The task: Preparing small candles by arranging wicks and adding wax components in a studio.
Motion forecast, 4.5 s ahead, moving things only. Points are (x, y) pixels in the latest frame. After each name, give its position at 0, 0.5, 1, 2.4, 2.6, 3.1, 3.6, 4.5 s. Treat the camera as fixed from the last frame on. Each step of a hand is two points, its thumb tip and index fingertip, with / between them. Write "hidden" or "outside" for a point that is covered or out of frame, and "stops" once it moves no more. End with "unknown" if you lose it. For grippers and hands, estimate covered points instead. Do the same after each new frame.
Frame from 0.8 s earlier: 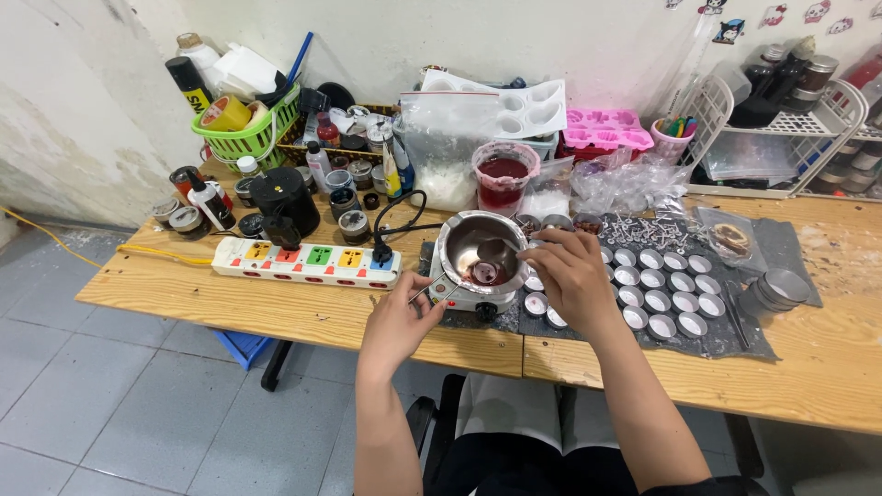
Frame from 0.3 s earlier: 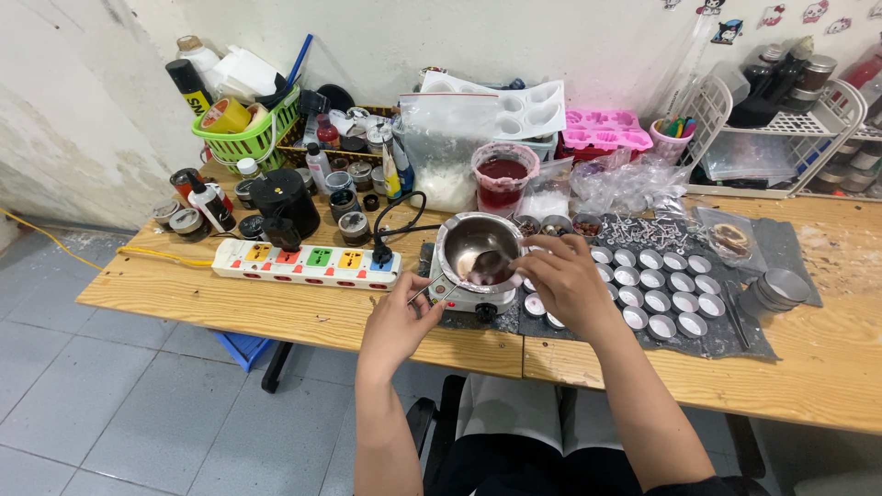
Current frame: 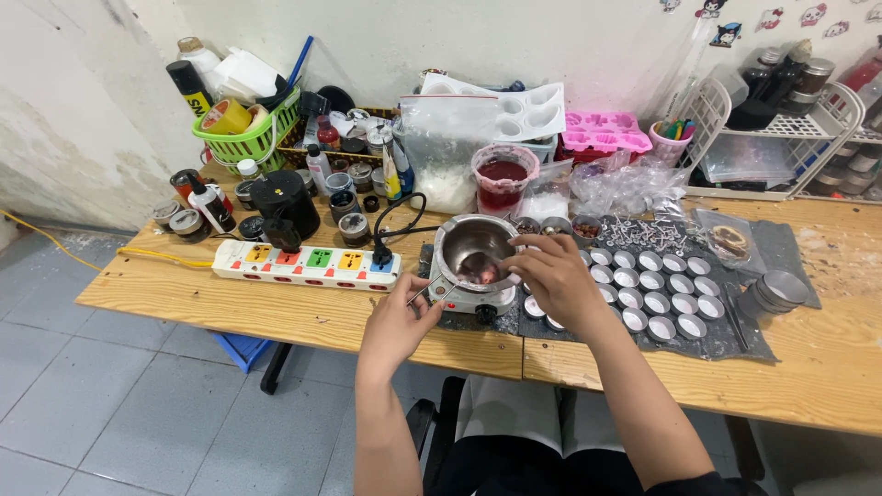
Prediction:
metal spoon: (498, 263) (507, 251) (495, 263) (509, 272) (509, 264) (515, 243) (513, 269) (511, 254)
small round red wax piece: (485, 276) (480, 269) (488, 275) (472, 257) (473, 271) (484, 271) (474, 257) (481, 271)
right hand: (513, 275)/(501, 264) (522, 266)/(516, 255) (516, 278)/(505, 266) (533, 252)/(526, 258) (550, 242)/(535, 250) (545, 251)/(539, 245) (533, 258)/(530, 262) (534, 261)/(528, 254)

